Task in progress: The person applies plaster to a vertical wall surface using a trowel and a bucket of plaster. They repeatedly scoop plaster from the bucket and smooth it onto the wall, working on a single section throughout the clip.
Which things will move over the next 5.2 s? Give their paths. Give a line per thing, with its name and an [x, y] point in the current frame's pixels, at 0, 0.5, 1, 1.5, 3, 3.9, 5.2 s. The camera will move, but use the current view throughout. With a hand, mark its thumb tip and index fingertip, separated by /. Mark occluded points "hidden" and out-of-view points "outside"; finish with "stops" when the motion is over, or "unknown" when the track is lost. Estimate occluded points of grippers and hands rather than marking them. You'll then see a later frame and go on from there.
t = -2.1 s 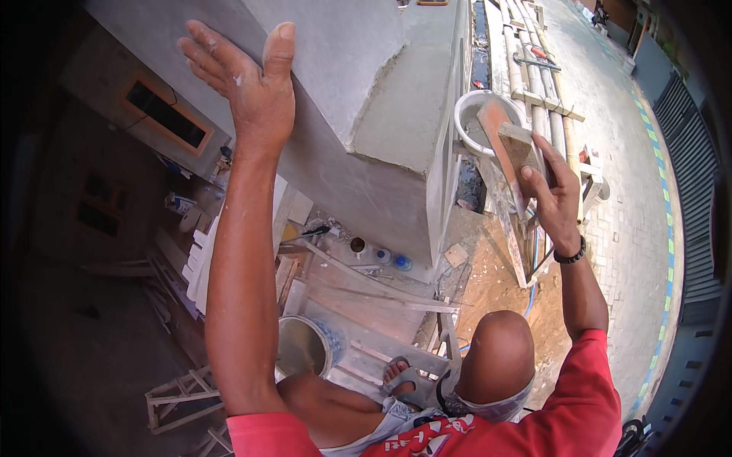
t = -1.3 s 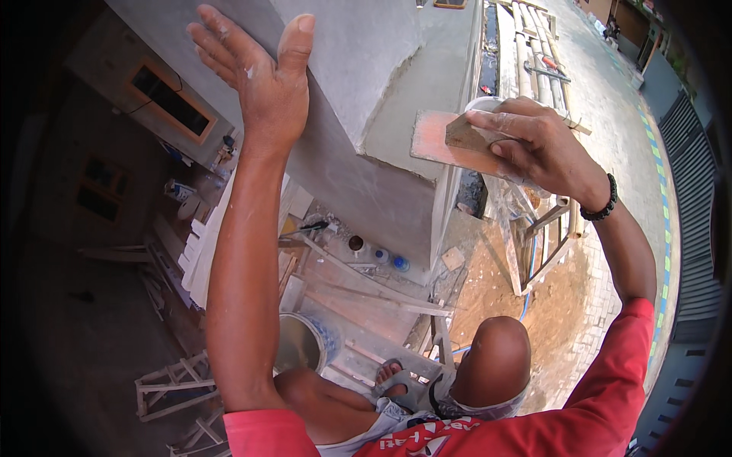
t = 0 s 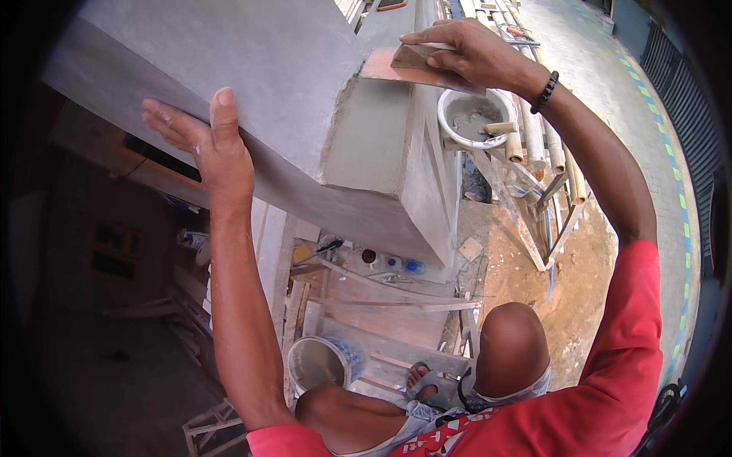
flat plastering trowel with wooden handle: [416, 65] [419, 53] [415, 22] [420, 138] [440, 38] [405, 33] [418, 39]
right hand: [436, 60]/[409, 46] [434, 47]/[411, 33] [430, 20]/outside [434, 143]/[433, 110] [437, 28]/[423, 22] [400, 27]/[397, 26] [422, 21]/[399, 21]

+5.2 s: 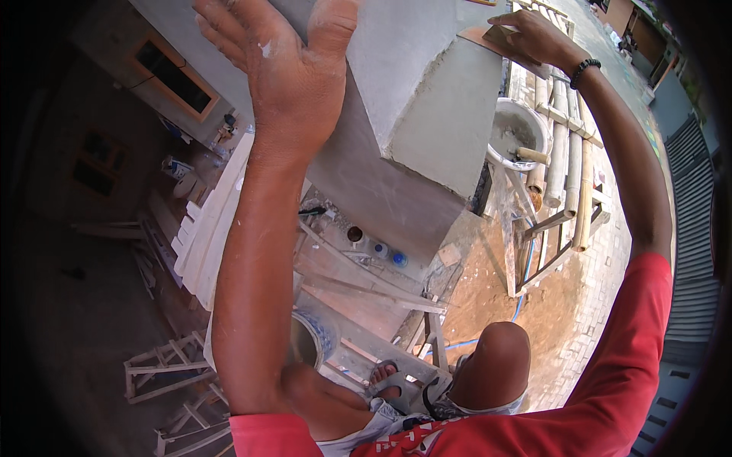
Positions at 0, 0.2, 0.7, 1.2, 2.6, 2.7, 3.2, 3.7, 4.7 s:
flat plastering trowel with wooden handle: [503, 46] [509, 25] [511, 77] [507, 79] [514, 44] [512, 32] [516, 33] [499, 38] [499, 21]
right hand: [515, 31]/[492, 20] [512, 19]/[505, 17] [518, 76]/[525, 58] [514, 81]/[520, 61] [523, 35]/[503, 18] [516, 17]/[502, 6] [523, 22]/[506, 9] [505, 22]/[491, 13] [511, 10]/outside

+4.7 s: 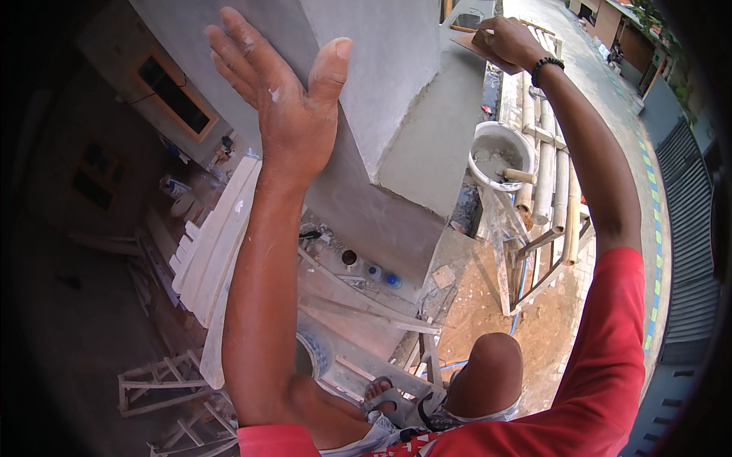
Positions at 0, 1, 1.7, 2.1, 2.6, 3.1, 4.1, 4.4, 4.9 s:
flat plastering trowel with wooden handle: [480, 48] [464, 37] [538, 75] [509, 174] [477, 163] [469, 169] [491, 236] [514, 210] [506, 188]
left hand: [353, 44]/[224, 23] [364, 55]/[225, 20] [345, 49]/[223, 26] [315, 42]/[212, 32] [311, 38]/[205, 34] [308, 36]/[201, 37] stops
right hand: [491, 36]/[477, 26] [463, 29]/[472, 32] [537, 52]/[525, 44] [529, 178]/[517, 152] [485, 177]/[480, 141] [480, 185]/[467, 155] [492, 243]/[495, 215] [522, 215]/[517, 207] [516, 185]/[510, 180]

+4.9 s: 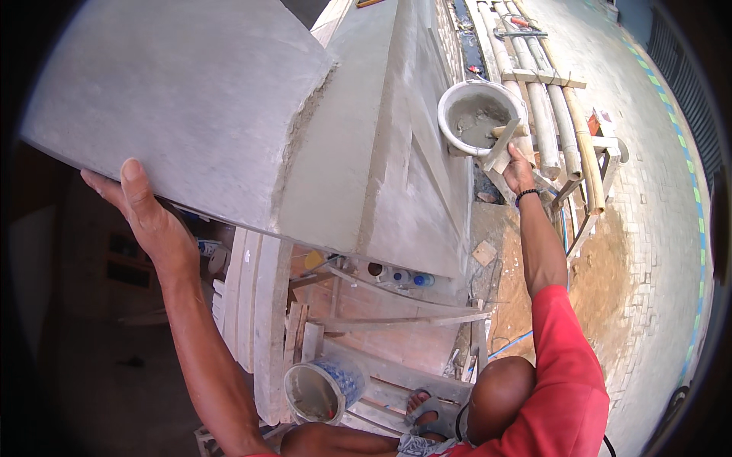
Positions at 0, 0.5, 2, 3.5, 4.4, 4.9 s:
flat plastering trowel with wooden handle: [500, 149] [495, 142] [543, 325] [506, 342] [357, 375] [389, 377]
white plaster bucket: [479, 118] [474, 124] [467, 340] [340, 381] [300, 387] [318, 384]
right hand: [508, 142]/[501, 138] [509, 136]/[503, 133] [552, 318]/[541, 312] [507, 339]/[493, 324] [347, 357]/[351, 352] [377, 362]/[386, 362]

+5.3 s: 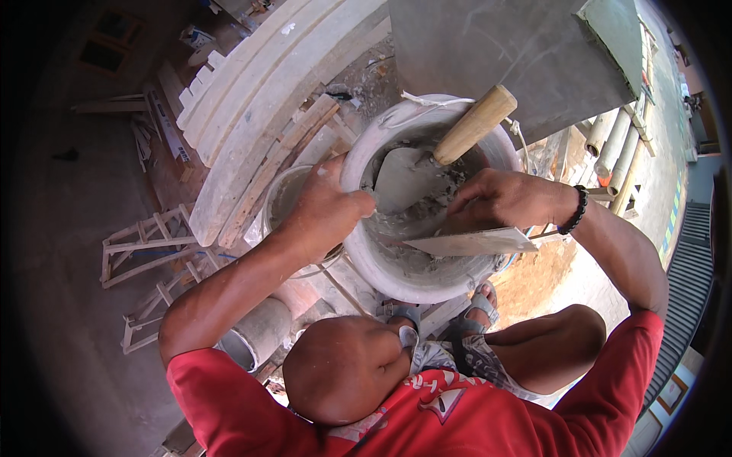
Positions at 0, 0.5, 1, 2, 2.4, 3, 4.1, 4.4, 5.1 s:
flat plastering trowel with wooden handle: [471, 239] [567, 216] [500, 211] [331, 205] [468, 233] [594, 183] [608, 65] [608, 84] [618, 67]
white plaster bucket: [430, 199] [356, 144] [227, 94] [233, 103] [246, 105] stops
left hand: [368, 207]/[376, 174] [276, 184]/[276, 151] [212, 132]/[213, 132] [202, 139]/[211, 147] [165, 148]/[155, 148] unknown
right hand: [468, 216]/[458, 221] [586, 187]/[555, 172] [523, 193]/[496, 182] [334, 188]/[327, 189] [477, 216]/[450, 207] [609, 195]/[595, 164] [617, 82]/[622, 65] [610, 98]/[621, 86] [621, 85]/[632, 75]

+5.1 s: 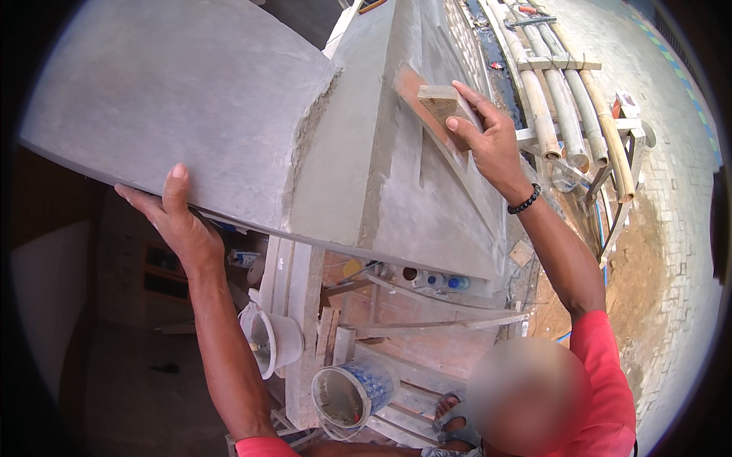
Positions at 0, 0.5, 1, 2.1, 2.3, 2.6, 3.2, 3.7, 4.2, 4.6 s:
flat plastering trowel with wooden handle: [435, 112] [471, 78] [414, 66] [449, 112] [418, 122] [471, 70] [403, 122] [437, 87] [443, 100] [455, 107]
left hand: [180, 165]/[128, 179] [188, 164]/[132, 185] [194, 162]/[135, 184] [189, 162]/[133, 184] [189, 162]/[133, 184] [194, 161]/[136, 185] [206, 157]/[138, 183] stops
right hand: [452, 125]/[454, 91] [491, 81]/[488, 46] [429, 40]/[406, 27] [457, 120]/[460, 89] [438, 127]/[441, 94] [486, 69]/[478, 36] [426, 106]/[400, 83] [438, 79]/[431, 51] [438, 92]/[432, 72] [449, 96]/[438, 76]

